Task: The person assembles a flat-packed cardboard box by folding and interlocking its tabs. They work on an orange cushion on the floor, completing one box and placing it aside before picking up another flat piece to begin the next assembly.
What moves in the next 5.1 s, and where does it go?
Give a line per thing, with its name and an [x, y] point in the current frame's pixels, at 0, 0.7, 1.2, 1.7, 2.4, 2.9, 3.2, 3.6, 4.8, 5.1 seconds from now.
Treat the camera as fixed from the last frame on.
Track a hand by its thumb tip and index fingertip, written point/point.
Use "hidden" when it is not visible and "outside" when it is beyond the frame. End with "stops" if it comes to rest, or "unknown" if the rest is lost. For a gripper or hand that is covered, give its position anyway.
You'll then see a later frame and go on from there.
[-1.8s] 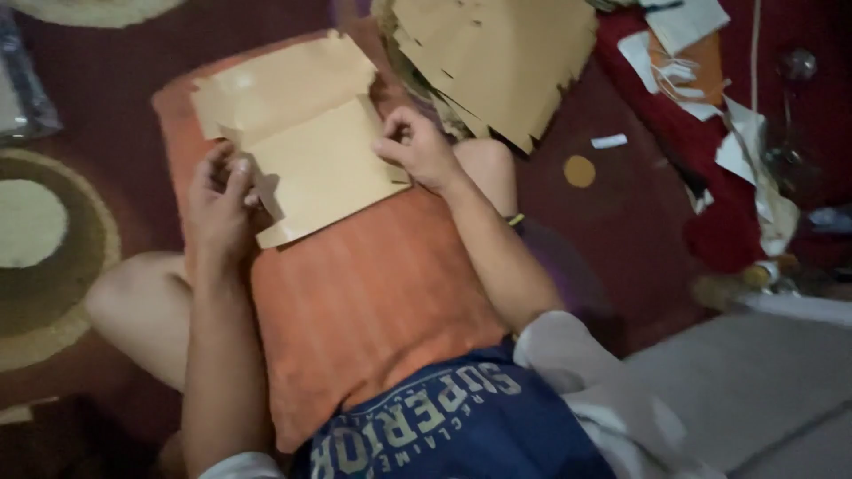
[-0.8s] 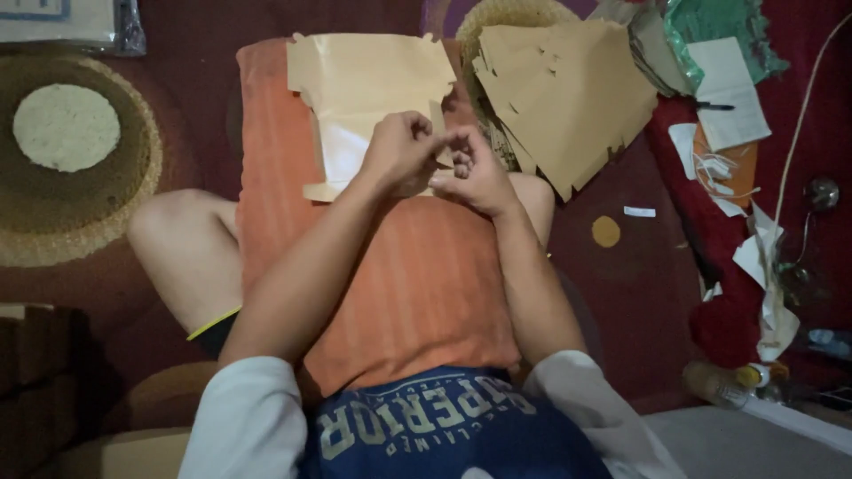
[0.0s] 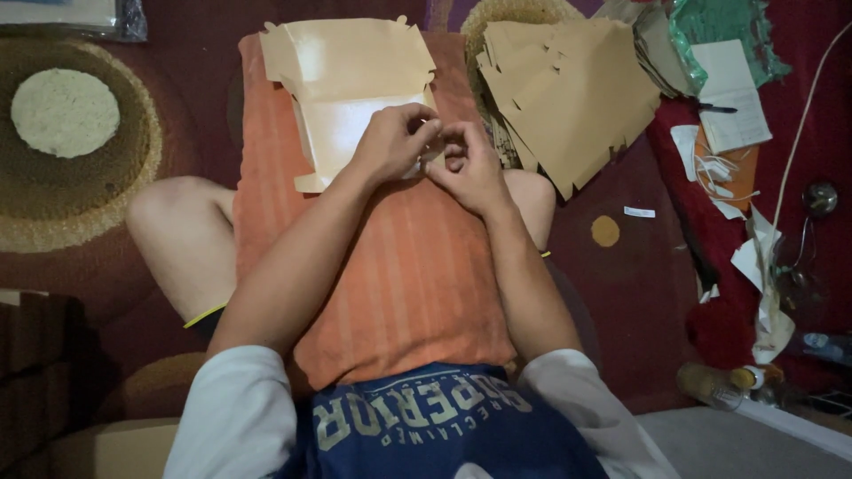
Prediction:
brown cardboard box: [357, 98] [356, 98] [359, 98] [360, 97] [375, 94] [377, 93] stops
left hand: [437, 121]/[437, 117] [424, 132]/[420, 123] [444, 162]/[450, 146] [443, 150]/[437, 144] [435, 145]/[432, 153] [440, 148]/[434, 154] [441, 143]/[433, 154] [442, 141]/[434, 155] [436, 159]/[438, 159] [437, 157]/[439, 156]
right hand: [419, 163]/[441, 133] [459, 142]/[447, 141] [457, 134]/[454, 142] [456, 139]/[451, 139] [443, 148]/[445, 152] [442, 153]/[445, 159] [443, 153]/[449, 161] [445, 145]/[449, 159] [442, 153]/[448, 162] [447, 153]/[453, 162]

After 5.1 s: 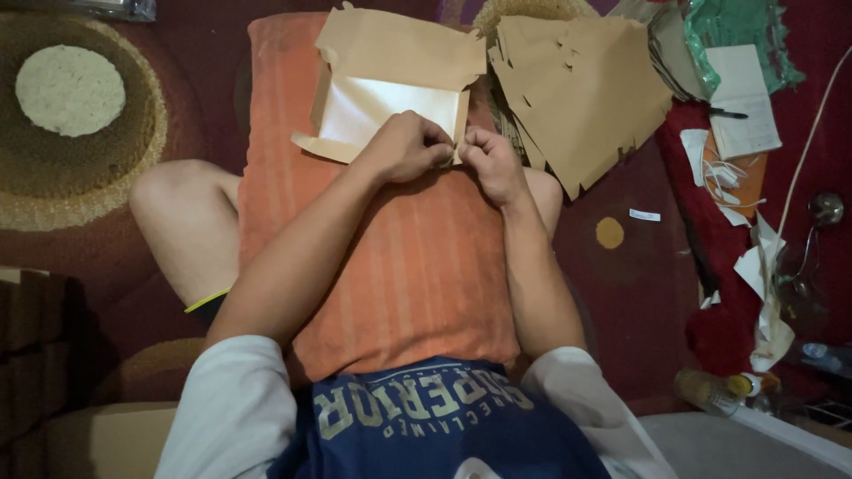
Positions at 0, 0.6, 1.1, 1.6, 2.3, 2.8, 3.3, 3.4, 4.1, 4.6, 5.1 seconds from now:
brown cardboard box: [395, 84] [401, 85] [405, 86] [407, 85] [406, 84] [412, 90] [408, 90] stops
left hand: [450, 153]/[451, 153] [456, 153]/[455, 154] [454, 152]/[454, 153] [455, 141]/[457, 142] [450, 159]/[451, 142] [463, 156]/[466, 134] [454, 169]/[456, 149] [458, 164]/[458, 144] [457, 160]/[458, 140] [471, 171]/[470, 155] [480, 179]/[491, 145]
right hand: [459, 150]/[465, 160] [460, 156]/[468, 162] [459, 161]/[467, 165] [449, 160]/[455, 165] [444, 158]/[455, 161] [462, 146]/[473, 154] [463, 156]/[467, 158] [459, 151]/[465, 156] [472, 145]/[473, 150] [470, 142]/[472, 143] [472, 140]/[476, 130]

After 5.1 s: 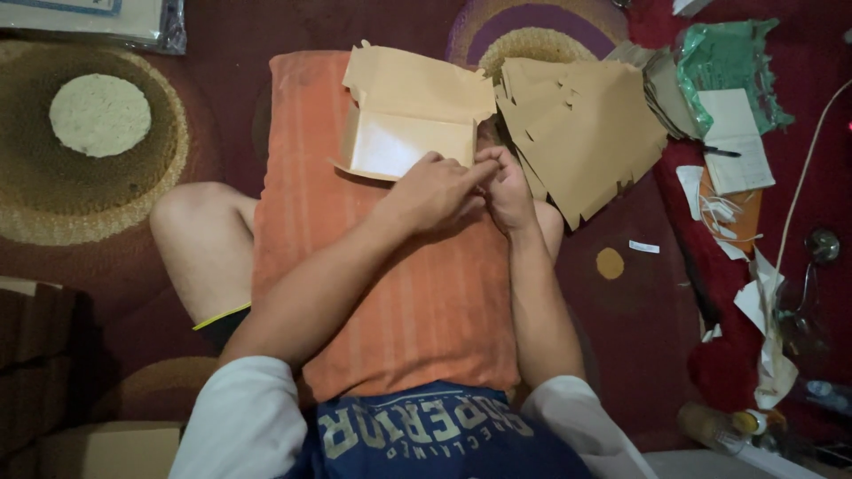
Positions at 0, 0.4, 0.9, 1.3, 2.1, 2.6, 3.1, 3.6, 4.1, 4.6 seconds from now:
brown cardboard box: [414, 116] [435, 112] [437, 107] [444, 106] [478, 95] [484, 97] [480, 100] [485, 99] [481, 96] [481, 93]
left hand: [482, 204]/[493, 172] [385, 162]/[408, 162] [441, 177]/[451, 162] [441, 160]/[421, 172] [446, 166]/[446, 172] [448, 176]/[447, 178] [446, 174]/[443, 176] [452, 180]/[449, 178] [458, 179]/[460, 177] [464, 187]/[467, 184]
right hand: [475, 168]/[479, 159] [505, 152]/[512, 142] [441, 175]/[446, 172] [455, 165]/[457, 163] [460, 172]/[462, 151] [457, 174]/[460, 155] [455, 175]/[461, 156] [461, 172]/[465, 155] stops

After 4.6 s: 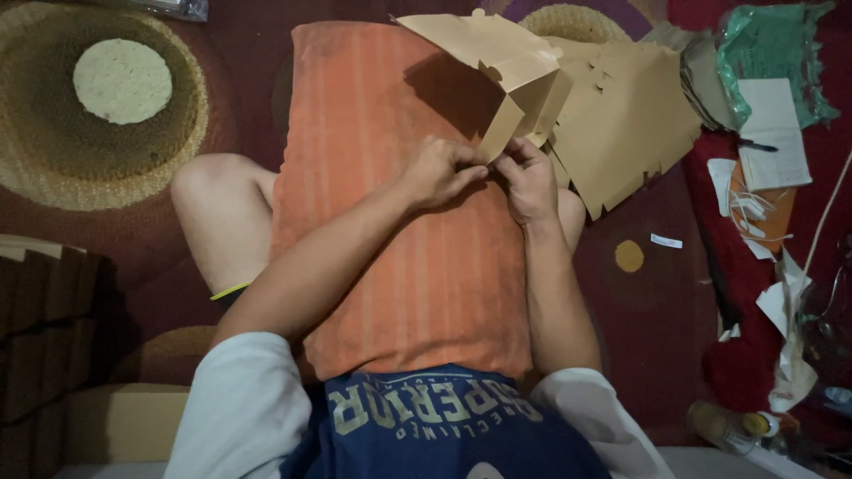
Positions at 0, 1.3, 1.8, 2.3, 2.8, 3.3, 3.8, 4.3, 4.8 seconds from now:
brown cardboard box: [513, 75] [500, 82] [496, 82] [502, 79] [498, 81] [502, 85] [511, 83] [499, 86] [508, 77]
left hand: [488, 174]/[491, 171] [485, 169]/[484, 165] [482, 166]/[482, 163] [481, 170]/[482, 168] [482, 160]/[474, 163] [476, 159]/[466, 165] [475, 172]/[470, 171] [476, 168]/[470, 163] [475, 178]/[471, 176]
right hand: [487, 153]/[493, 145] [485, 166]/[495, 143] [484, 165]/[493, 142] [483, 165]/[493, 142] [484, 163]/[491, 142] [479, 167]/[485, 146] stops

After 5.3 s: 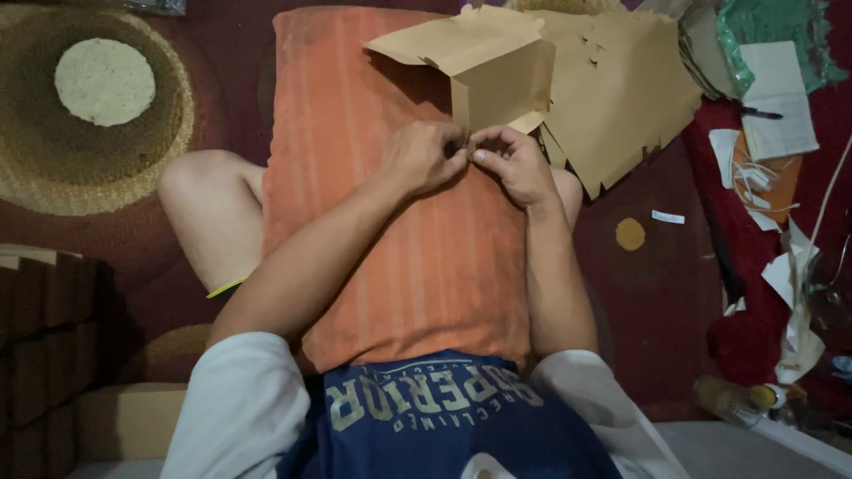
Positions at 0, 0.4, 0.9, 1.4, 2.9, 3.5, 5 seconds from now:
brown cardboard box: [485, 67] [482, 67] [482, 41] [458, 38] [466, 61] [461, 60] [443, 68]
left hand: [467, 153]/[456, 155] [463, 149]/[452, 153] [439, 98]/[442, 90] [420, 87]/[416, 85] [426, 154]/[428, 147] [423, 156]/[429, 149] [431, 158]/[416, 158]
right hand: [471, 155]/[471, 133] [468, 164]/[475, 134] [457, 108]/[465, 84] [420, 83]/[425, 83] [435, 156]/[436, 157] [433, 157]/[435, 153] [440, 155]/[435, 143]

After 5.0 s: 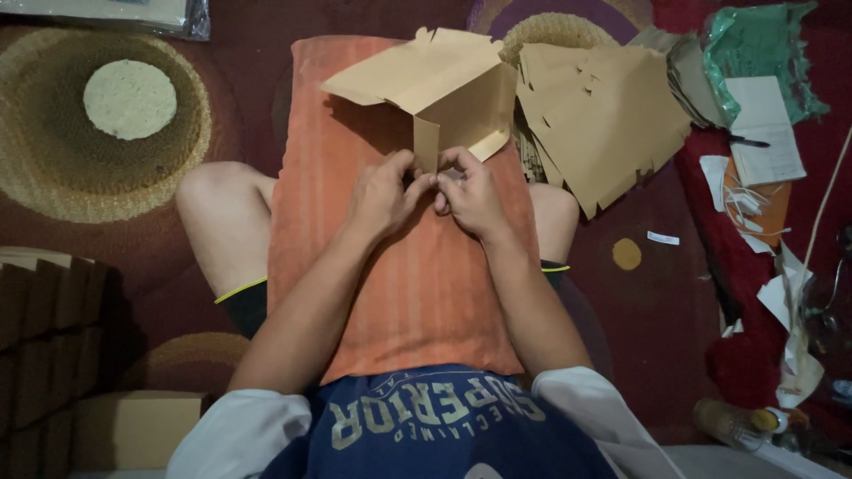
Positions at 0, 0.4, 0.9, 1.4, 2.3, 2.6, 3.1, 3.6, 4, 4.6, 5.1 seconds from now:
brown cardboard box: [443, 96] [450, 91] [446, 92] [406, 106] [427, 126] [394, 117] [390, 105] [396, 106] [397, 105] [420, 113] [462, 111]
left hand: [431, 179]/[416, 178] [433, 180]/[417, 180] [434, 182]/[416, 176] [354, 158]/[342, 140] [366, 137]/[347, 122] [462, 199]/[441, 155] [376, 166]/[375, 162] [392, 157]/[393, 136] [426, 175]/[413, 159] [411, 148]/[409, 123] [418, 169]/[429, 155]
right hand: [439, 176]/[435, 165] [443, 180]/[431, 168] [442, 177]/[437, 159] [480, 149]/[503, 127] [481, 154]/[516, 118] [470, 156]/[461, 144] [437, 182]/[445, 148] [451, 162]/[450, 158] [462, 149]/[460, 144] [454, 160]/[445, 154] [451, 158]/[440, 155]

